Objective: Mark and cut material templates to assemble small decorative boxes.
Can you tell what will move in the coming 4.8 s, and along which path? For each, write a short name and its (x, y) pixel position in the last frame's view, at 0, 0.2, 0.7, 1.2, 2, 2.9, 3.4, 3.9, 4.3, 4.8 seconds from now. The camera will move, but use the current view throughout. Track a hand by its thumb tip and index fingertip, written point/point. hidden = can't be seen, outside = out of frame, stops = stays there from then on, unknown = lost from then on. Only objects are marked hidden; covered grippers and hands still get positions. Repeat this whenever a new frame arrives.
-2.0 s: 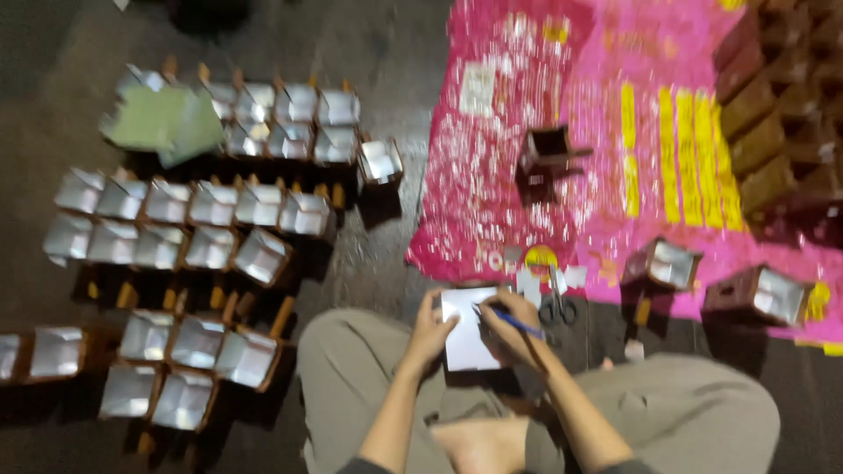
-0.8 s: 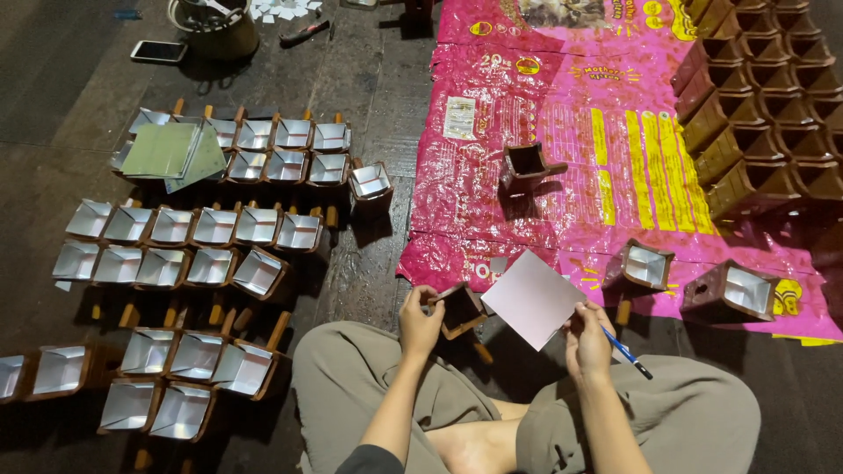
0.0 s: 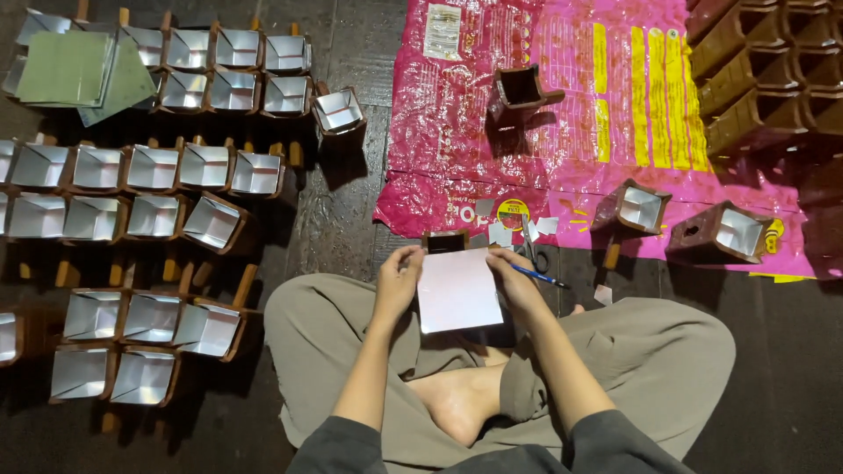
square silver metal sheet: (458, 290) (455, 283) (452, 280) (450, 284) (453, 282) (454, 283) (444, 290) (444, 288) (445, 281) (468, 257)
blue pen: (535, 275) (528, 269) (522, 266) (525, 281) (515, 276) (514, 271) (477, 270) (477, 267) (507, 273) (548, 300)
left hand: (419, 251)/(417, 250) (429, 267)/(416, 247) (430, 263)/(421, 246) (427, 265)/(418, 249) (432, 266)/(424, 249) (431, 266)/(424, 249) (433, 266)/(426, 250) (431, 266)/(423, 249) (425, 263)/(417, 246) (438, 260)/(423, 245)
right hand: (486, 257)/(484, 254) (480, 253)/(478, 252) (496, 237)/(489, 237) (484, 249)/(484, 244) (477, 254)/(478, 250) (477, 250)/(479, 252) (441, 253)/(443, 254) (434, 255)/(439, 255) (469, 244)/(463, 241) (506, 270)/(509, 271)

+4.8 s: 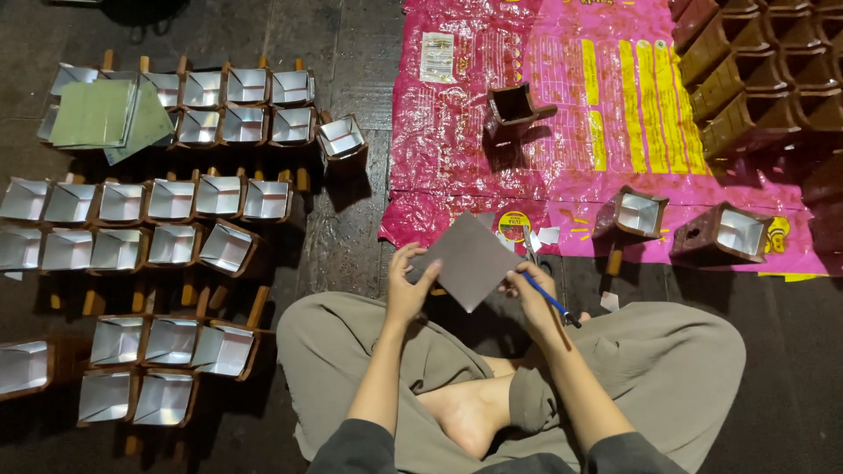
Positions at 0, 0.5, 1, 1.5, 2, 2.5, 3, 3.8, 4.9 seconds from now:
square silver metal sheet: (470, 262) (509, 247) (473, 288) (464, 302) (462, 301) (460, 304) stops
blue pen: (549, 299) (576, 295) (545, 289) (531, 287) (530, 290) (516, 297) (512, 297) (501, 293) (478, 299)
brown wooden box with peg: (450, 262) (453, 277) (433, 273) (452, 265) stops
left hand: (441, 265)/(427, 253) (433, 270)/(412, 270) (427, 274)/(429, 284) (435, 286)/(426, 276) (432, 287)/(425, 276) stops
right hand: (508, 272)/(510, 273) (548, 261)/(546, 263) (510, 268)/(503, 268) (495, 275)/(487, 280) (496, 256)/(491, 247) (482, 274)/(483, 272) (479, 275)/(481, 272) (468, 278)/(467, 269) (450, 289)/(448, 285)

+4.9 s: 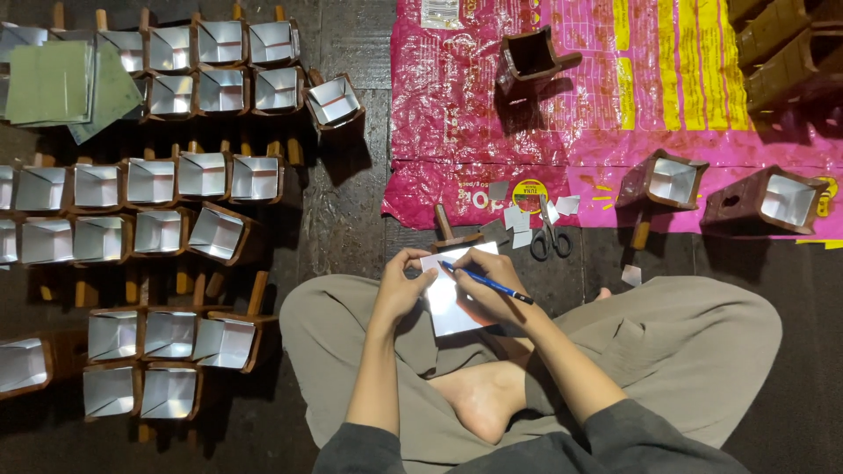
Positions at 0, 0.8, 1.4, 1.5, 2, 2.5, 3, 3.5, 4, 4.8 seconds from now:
square silver metal sheet: (462, 290) (489, 239) (518, 230) (514, 239) (468, 285) stops
blue pen: (487, 282) (575, 265) (613, 269) (612, 269) (543, 269) (538, 264) (572, 271) (525, 285) (523, 285) (557, 276)
left hand: (437, 272)/(431, 256) (449, 254)/(431, 235) (444, 257)/(434, 246) (443, 261)/(432, 248) (443, 261)/(432, 249) (442, 268)/(430, 250) (443, 268)/(431, 250) stops
right hand: (458, 272)/(454, 267) (534, 241)/(533, 238) (572, 227)/(565, 228) (568, 225)/(559, 227) (501, 246)/(497, 255) (498, 243)/(491, 254) (545, 228)/(532, 229) (489, 258)/(490, 254) (491, 258)/(491, 258) (512, 245)/(515, 243)

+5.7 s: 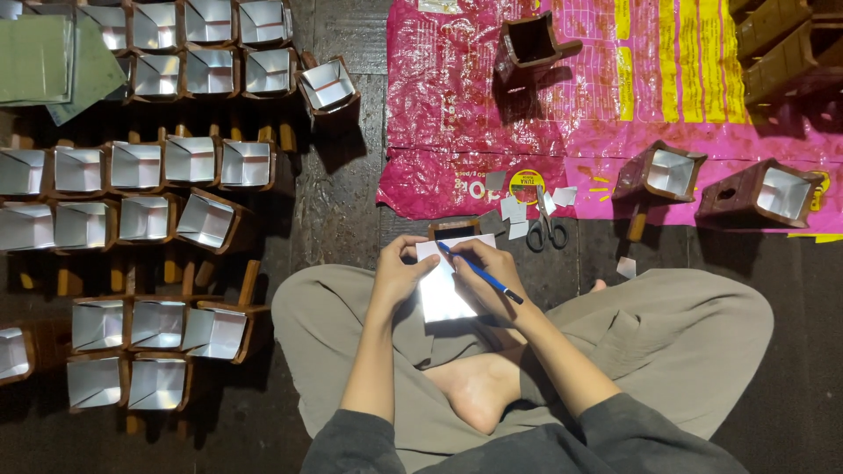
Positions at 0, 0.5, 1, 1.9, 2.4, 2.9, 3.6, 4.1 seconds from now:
square silver metal sheet: (457, 280) (457, 281) (457, 280) (460, 276) (460, 273) (442, 233) (441, 216) (458, 203)
blue pen: (481, 273) (481, 275) (483, 275) (523, 268) (521, 227) (510, 237) stops
left hand: (443, 259)/(428, 241) (442, 259)/(428, 241) (442, 259)/(428, 242) (440, 257)/(427, 239) (439, 255)/(427, 236) (409, 231)/(397, 213) (427, 234)/(415, 226) (458, 228)/(444, 211)
right hand: (457, 258)/(452, 251) (459, 262)/(453, 257) (460, 261)/(454, 256) (486, 235)/(481, 231) (513, 262)/(530, 222) (421, 393)/(419, 342) (522, 228)/(530, 222) (538, 236)/(547, 228)

